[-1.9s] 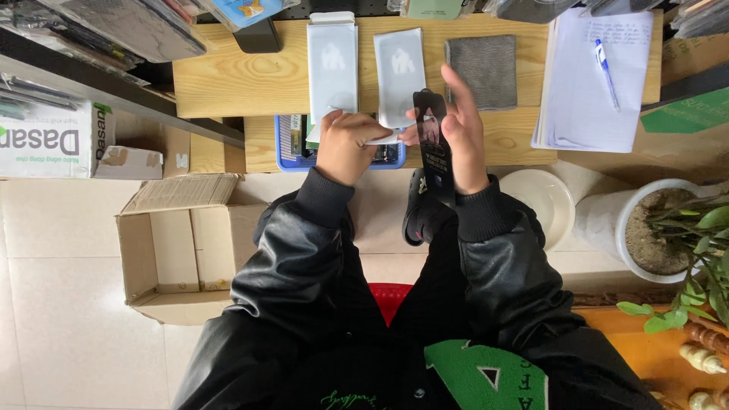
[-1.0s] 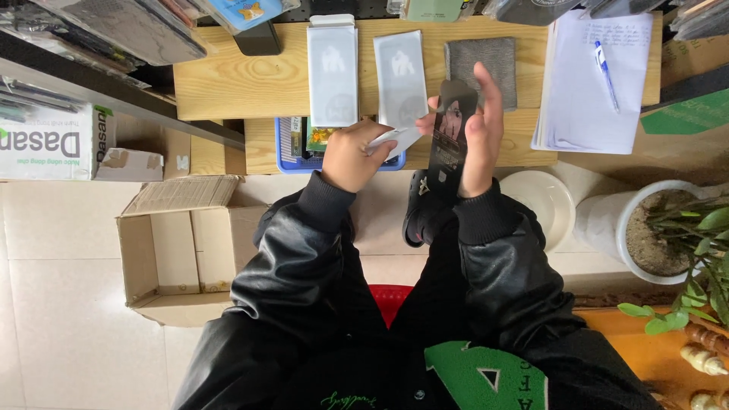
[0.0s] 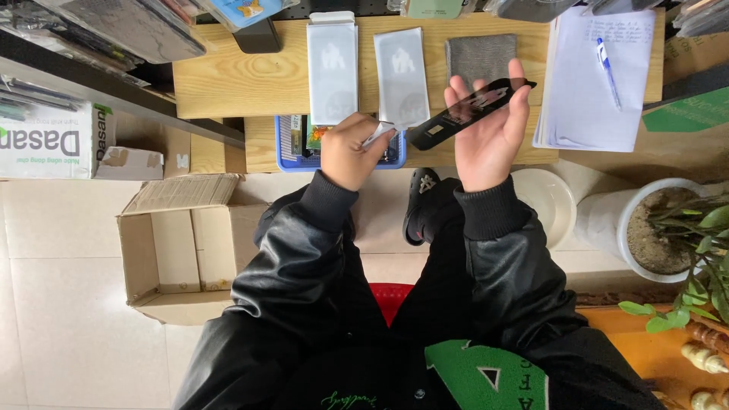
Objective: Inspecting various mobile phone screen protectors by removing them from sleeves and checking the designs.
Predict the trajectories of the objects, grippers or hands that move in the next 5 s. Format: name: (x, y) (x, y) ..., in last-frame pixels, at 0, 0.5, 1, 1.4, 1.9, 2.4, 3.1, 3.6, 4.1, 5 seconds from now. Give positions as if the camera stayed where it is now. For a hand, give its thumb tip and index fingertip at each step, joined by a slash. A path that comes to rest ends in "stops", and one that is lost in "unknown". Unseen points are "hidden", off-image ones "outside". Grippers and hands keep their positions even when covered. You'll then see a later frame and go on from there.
black screen protector with gorilla print: (469, 112) (467, 108) (462, 111) (453, 115) (433, 124) (393, 119) hidden hidden hidden hidden
white protector sleeve: (379, 134) (391, 136) (394, 137) (393, 139) (395, 141) (386, 163) (393, 159) (376, 151) (375, 124) (395, 151)
left hand: (390, 130)/(373, 143) (387, 135)/(394, 127) (384, 138)/(396, 129) (395, 140)/(394, 143) (400, 142)/(403, 140) (394, 124)/(397, 131) (412, 145)/(404, 129) (382, 120)/(372, 112) (343, 98)/(354, 113) (397, 129)/(384, 133)
right hand: (528, 93)/(513, 63) (526, 91)/(514, 73) (503, 96)/(518, 75) (503, 91)/(509, 72) (474, 96)/(496, 75) (391, 142)/(393, 104) (408, 123)/(408, 103) (380, 166)/(379, 143) (367, 155)/(369, 160) (452, 101)/(431, 114)

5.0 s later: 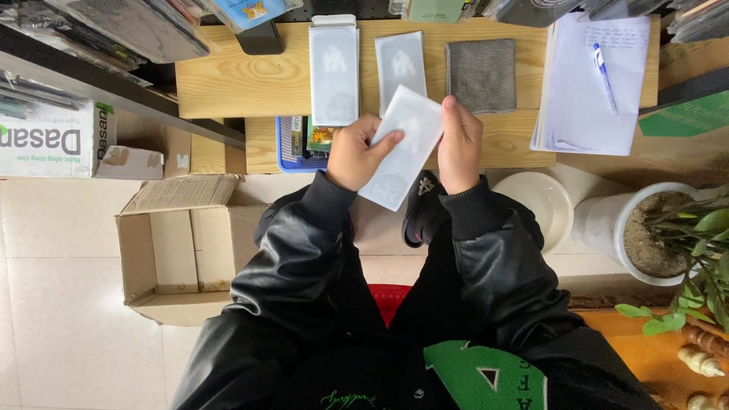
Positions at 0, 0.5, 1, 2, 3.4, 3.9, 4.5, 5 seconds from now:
white protector sleeve: (400, 148) (346, 90) (334, 74) stops
white protector sleeve: (400, 64) (400, 64) (401, 82) (415, 87) (380, 110) (387, 125) (380, 120) (420, 164)
black screen protector with gorilla print: hidden hidden hidden hidden (365, 51) (358, 53) (356, 48) (388, 80)
left hand: (399, 131)/(385, 135) (337, 92)/(336, 76) (352, 94)/(323, 63) (358, 86)/(327, 55) (331, 88)/(407, 100) (323, 92)/(404, 102) (320, 88)/(403, 100) (348, 108)/(424, 128)
right hand: (452, 104)/(432, 117) (384, 133)/(380, 135) (397, 118)/(427, 103) (420, 114)/(429, 127) (372, 155)/(374, 159) (367, 176)/(370, 176) (365, 172)/(368, 174) (444, 105)/(423, 96)

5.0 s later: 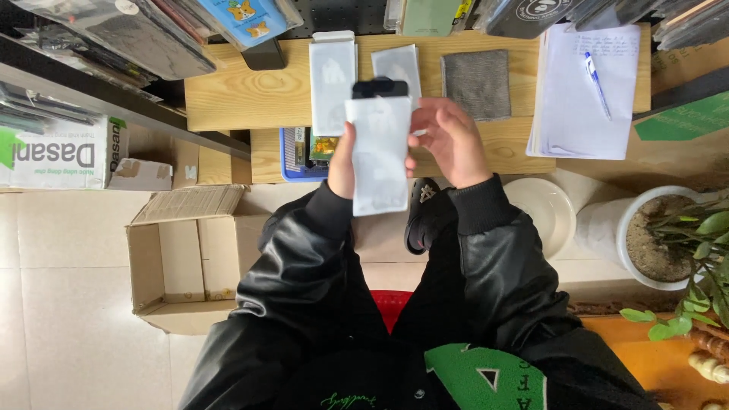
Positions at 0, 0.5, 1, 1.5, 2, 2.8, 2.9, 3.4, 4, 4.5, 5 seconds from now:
white protector sleeve: (379, 155) (414, 196) (416, 218) (388, 229) (359, 216) (344, 205) (343, 205) (351, 207) (349, 206) (322, 181) (342, 204)
black screen protector with gorilla print: (379, 89) (434, 128) (499, 112) (405, 162) (386, 169) (373, 176) (373, 176) (383, 163) (370, 152) (337, 131) (366, 148)
left hand: (342, 115)/(416, 133) (383, 147)/(453, 168) (409, 187)/(460, 203) (375, 144)/(435, 171) (356, 129)/(417, 152) (334, 137)/(402, 170) (334, 137)/(402, 167) (351, 135)/(411, 131) (343, 121)/(389, 105) (301, 107)/(348, 95) (332, 117)/(382, 107)
right hand: (433, 111)/(414, 103) (481, 117)/(423, 90) (562, 85)/(531, 57) (448, 102)/(414, 92) (436, 120)/(402, 106) (415, 123)/(390, 123) (413, 123)/(391, 123) (436, 127)/(431, 88) (381, 175)/(361, 133) (348, 235)/(321, 197) (374, 188)/(348, 151)

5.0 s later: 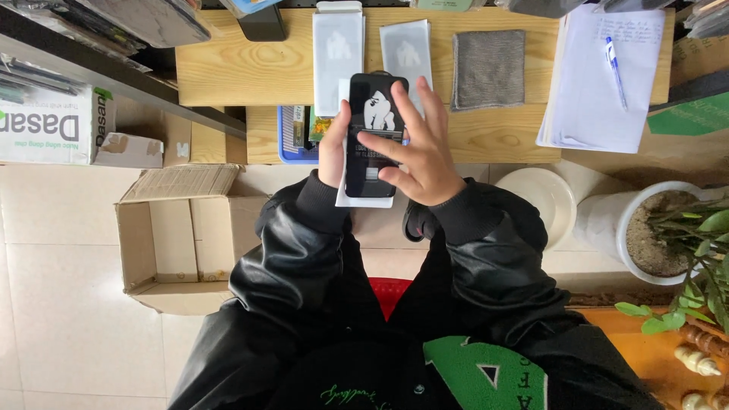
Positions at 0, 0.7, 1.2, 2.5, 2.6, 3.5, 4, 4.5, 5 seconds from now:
white protector sleeve: (347, 194) (331, 178) (357, 201) (358, 203) (359, 207) (367, 191) (362, 199) (359, 183) (340, 166)
black screen protector with gorilla print: (375, 134) (352, 120) (379, 140) (386, 149) (390, 153) (392, 145) (388, 137) (356, 112) (325, 102)
left hand: (340, 99)/(395, 90) (316, 90)/(382, 90) (346, 97)/(401, 93) (373, 115)/(411, 114) (381, 122)/(418, 145) (377, 123)/(412, 108) (360, 118)/(410, 111) (320, 96)/(376, 80) (285, 91)/(331, 64)
right hand: (383, 179)/(356, 138) (355, 224)/(329, 182) (378, 185)/(354, 139) (396, 166)/(374, 116) (403, 163)/(382, 111) (414, 142)/(415, 86) (423, 135)/(425, 78) (400, 156)/(386, 106) (395, 179)/(373, 147)

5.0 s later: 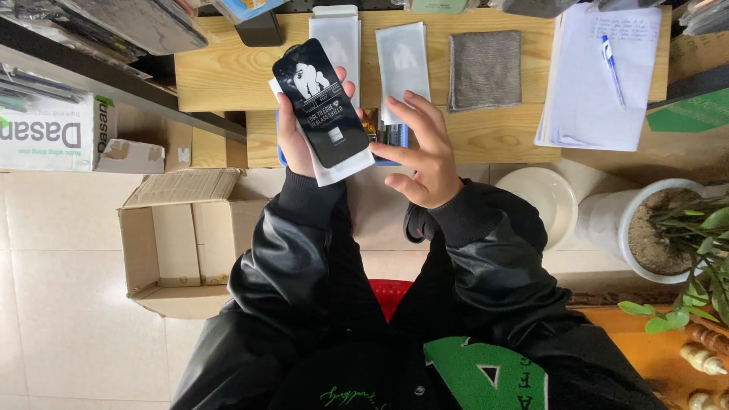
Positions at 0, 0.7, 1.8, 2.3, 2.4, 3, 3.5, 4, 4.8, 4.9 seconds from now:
white protector sleeve: (337, 169) (338, 167) (338, 150) (371, 142) (378, 142) (388, 144) (374, 129) stops
black screen protector with gorilla print: (321, 105) (328, 109) (343, 110) (389, 125) (394, 127) (410, 138) (432, 132) (433, 139) (428, 136) (428, 136)
left hand: (281, 95)/(326, 67) (283, 95)/(339, 78) (313, 101)/(354, 85) (386, 140)/(369, 75) (406, 159)/(381, 81) (424, 175)/(400, 93) (395, 134)/(373, 81) (391, 134)/(374, 84) stops
right hand: (391, 180)/(369, 149) (386, 188)/(363, 150) (376, 207)/(354, 169) (412, 172)/(379, 142) (419, 166)/(385, 135) (440, 121)/(434, 77) (473, 107)/(444, 68) (478, 110)/(427, 78) (472, 97)/(422, 76) (471, 99)/(424, 73)

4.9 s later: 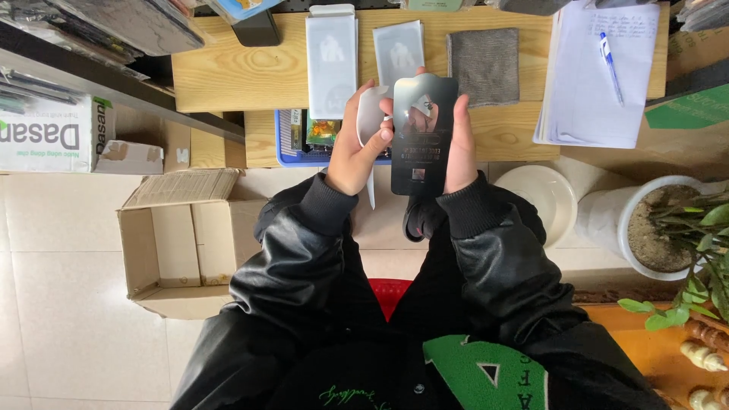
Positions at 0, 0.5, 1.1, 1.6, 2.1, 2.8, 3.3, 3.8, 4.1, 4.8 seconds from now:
white protector sleeve: (370, 128) (370, 127) (370, 127) (368, 127) (368, 126) (381, 134) (364, 193) (362, 197) stops
black screen protector with gorilla print: (424, 134) (423, 133) (425, 135) (420, 133) (420, 134) (404, 116) (382, 124) (382, 128) (380, 129) (375, 126)
left hand: (388, 129)/(371, 85) (389, 125)/(371, 86) (389, 130)/(374, 86) (389, 125)/(367, 88) (386, 121)/(370, 89) (411, 148)/(392, 95) (351, 110)/(407, 117) (347, 112)/(408, 125) (344, 113)/(406, 127) (342, 107)/(407, 122)
right hand: (466, 97)/(419, 71) (464, 92)/(416, 73) (468, 104)/(419, 77) (457, 110)/(418, 79) (458, 102)/(419, 75) (418, 110)/(429, 71) (428, 115)/(418, 83) (421, 132)/(422, 98) (419, 139)/(420, 104) (413, 137)/(411, 98)

